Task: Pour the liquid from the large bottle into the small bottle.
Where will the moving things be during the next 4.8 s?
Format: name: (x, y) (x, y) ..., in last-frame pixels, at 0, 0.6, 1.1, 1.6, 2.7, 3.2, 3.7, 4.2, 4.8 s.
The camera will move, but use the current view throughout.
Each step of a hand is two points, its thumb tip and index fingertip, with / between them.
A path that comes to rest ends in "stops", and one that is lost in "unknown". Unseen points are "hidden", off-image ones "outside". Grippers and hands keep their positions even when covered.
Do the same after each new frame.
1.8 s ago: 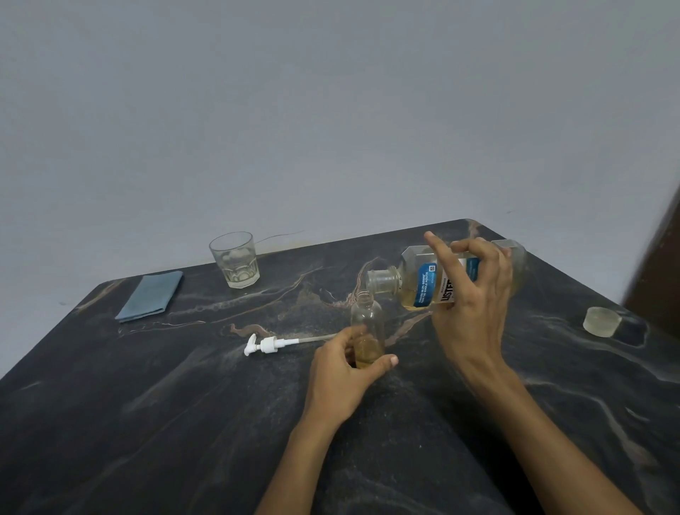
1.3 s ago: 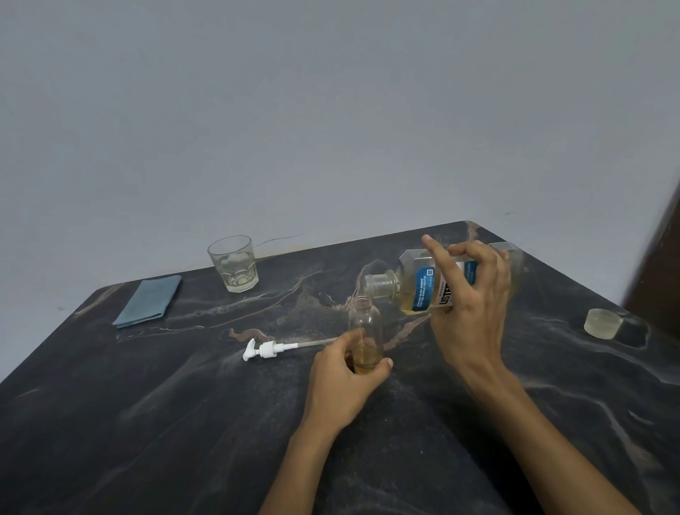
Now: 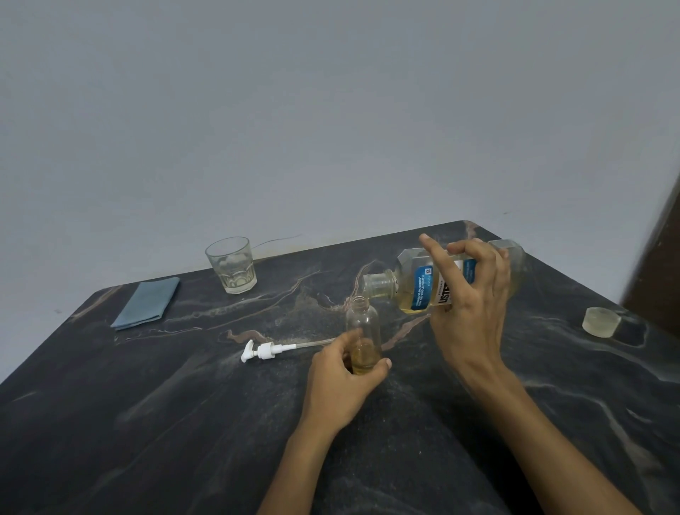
right hand: (444, 295)/(435, 231) (439, 295)/(433, 232) (444, 296)/(442, 229) (435, 296)/(436, 232) stops

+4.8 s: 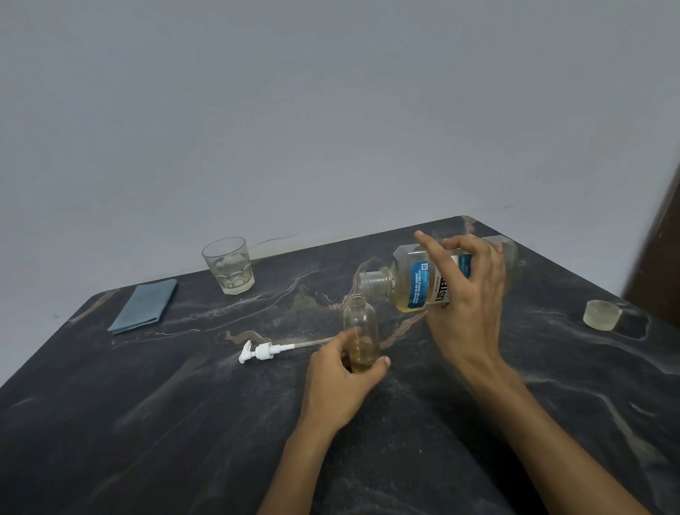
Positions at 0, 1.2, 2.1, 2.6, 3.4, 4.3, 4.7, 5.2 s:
left hand: (388, 359)/(358, 323) (388, 362)/(366, 328) (389, 362)/(372, 332) (389, 362)/(371, 334) (391, 361)/(365, 328) (391, 361)/(365, 328) (391, 363)/(373, 334) (391, 363)/(372, 331)

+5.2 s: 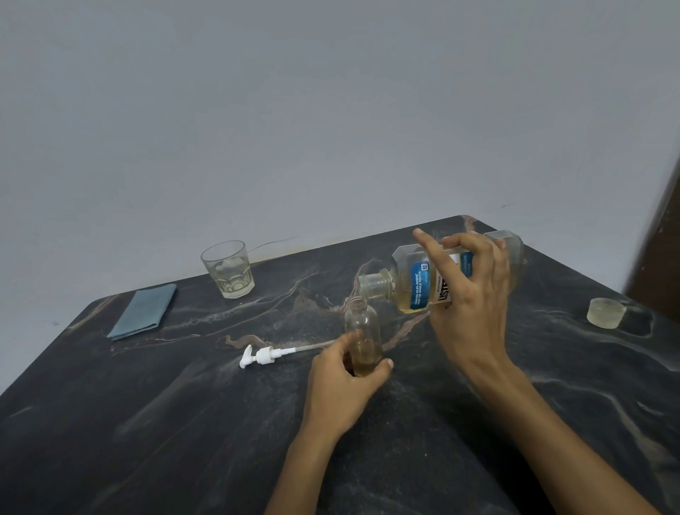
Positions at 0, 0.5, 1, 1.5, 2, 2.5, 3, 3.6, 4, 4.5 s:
left hand: (394, 365)/(374, 333) (396, 364)/(382, 333) (395, 364)/(379, 336) (392, 365)/(369, 329) (393, 363)/(364, 324) (391, 364)/(368, 326) (392, 365)/(380, 342) (394, 365)/(377, 334) (394, 365)/(374, 332) (393, 365)/(368, 326)

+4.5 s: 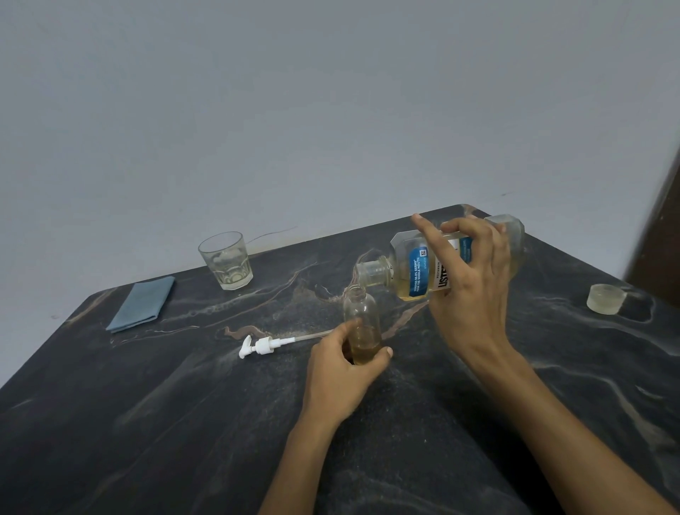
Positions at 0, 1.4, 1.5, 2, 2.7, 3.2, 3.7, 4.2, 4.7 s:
left hand: (392, 353)/(367, 315) (393, 351)/(378, 330) (392, 351)/(376, 326) (392, 352)/(378, 330) (394, 350)/(380, 329) (394, 349)/(379, 328) (392, 349)/(380, 331) stops

